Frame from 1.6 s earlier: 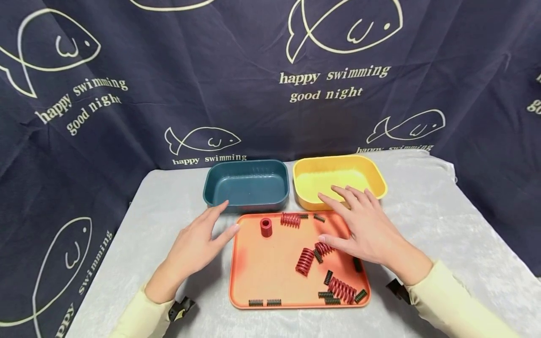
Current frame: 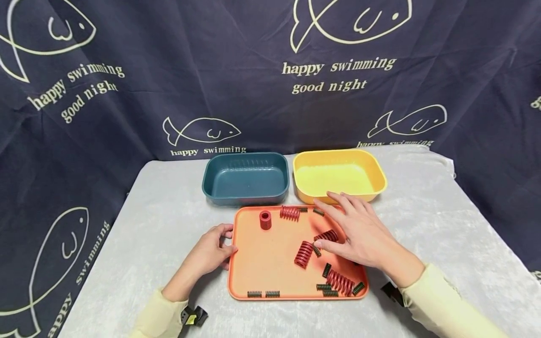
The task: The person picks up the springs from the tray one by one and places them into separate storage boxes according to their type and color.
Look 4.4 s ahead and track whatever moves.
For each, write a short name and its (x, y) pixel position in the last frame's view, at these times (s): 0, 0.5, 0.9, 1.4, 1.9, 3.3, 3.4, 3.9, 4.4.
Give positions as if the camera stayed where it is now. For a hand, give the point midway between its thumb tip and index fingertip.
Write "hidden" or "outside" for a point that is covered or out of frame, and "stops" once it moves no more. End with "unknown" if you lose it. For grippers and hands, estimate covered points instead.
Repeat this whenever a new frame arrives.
large red spring: (326, 238) (326, 238) (326, 238) (326, 238) (326, 238) (324, 237) (323, 235) (334, 204) (337, 178)
right hand: (321, 223) (320, 227) (321, 230) (321, 233) (322, 239) (325, 239) (326, 236) (335, 206) (339, 180)

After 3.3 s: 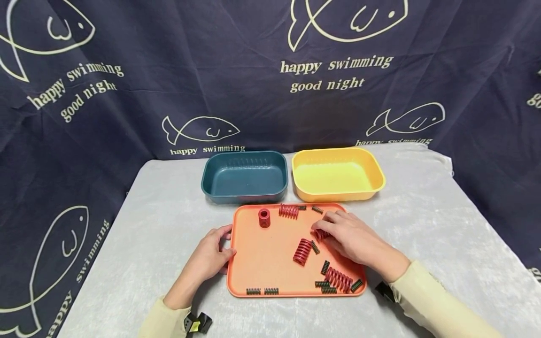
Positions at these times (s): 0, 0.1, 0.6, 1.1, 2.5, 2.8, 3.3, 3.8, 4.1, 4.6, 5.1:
large red spring: (321, 234) (320, 232) (331, 201) (335, 175) (332, 181) (341, 190) stops
right hand: (323, 237) (324, 234) (333, 204) (337, 178) (338, 181) (337, 178) (322, 174) (303, 187) (292, 202) (286, 215) (286, 212)

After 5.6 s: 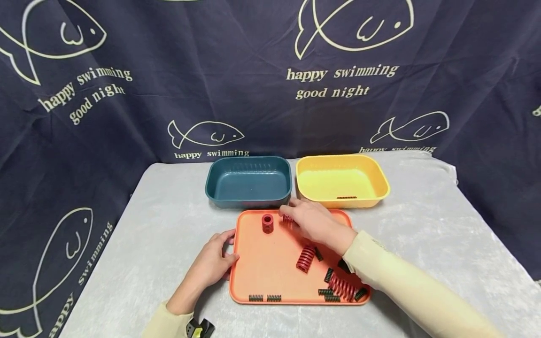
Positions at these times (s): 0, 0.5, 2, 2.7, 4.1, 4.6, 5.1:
large red spring: (287, 218) (301, 201) (333, 178) (332, 186) hidden (335, 191) (335, 191)
right hand: (291, 221) (302, 205) (334, 180) (338, 188) (291, 187) (269, 210) (263, 226)

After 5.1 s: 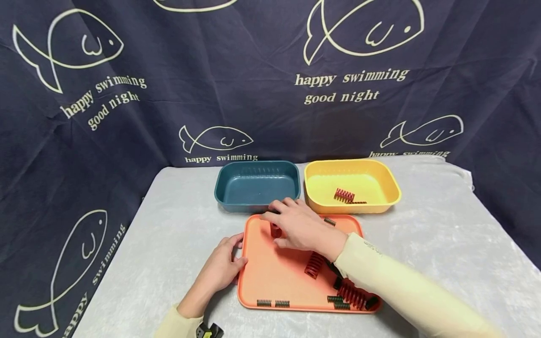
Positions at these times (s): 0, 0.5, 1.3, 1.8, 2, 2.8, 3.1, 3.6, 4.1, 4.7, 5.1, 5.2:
large red spring: (276, 230) (275, 232) (275, 232) (283, 219) (292, 207) (338, 182) (352, 179) (359, 184) (362, 185) (356, 183) (358, 187) (361, 188)
right hand: (271, 230) (273, 233) (277, 234) (288, 223) (300, 210) (344, 184) (357, 181) (364, 186) stops

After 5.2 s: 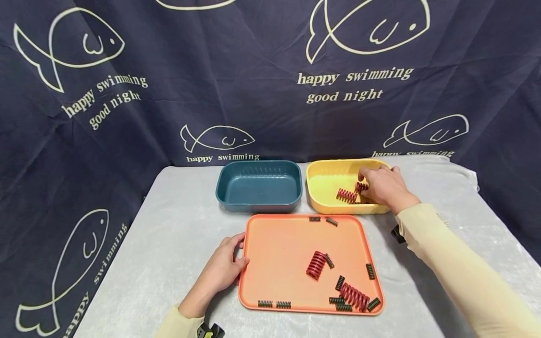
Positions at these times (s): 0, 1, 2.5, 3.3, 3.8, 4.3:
large red spring: (316, 265) (316, 265) (316, 265) (314, 263) (317, 229) (326, 193)
right hand: (367, 187) (336, 203) (311, 269) (319, 268) (321, 235) (328, 197)

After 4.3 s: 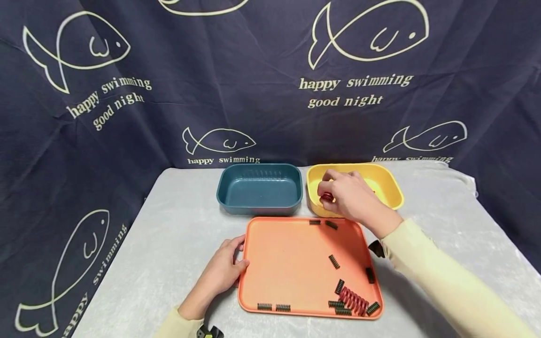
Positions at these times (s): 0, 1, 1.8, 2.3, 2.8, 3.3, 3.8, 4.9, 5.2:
right hand: (329, 200) (327, 194) (326, 197) (326, 193) (321, 195) (312, 218) (315, 237) stops

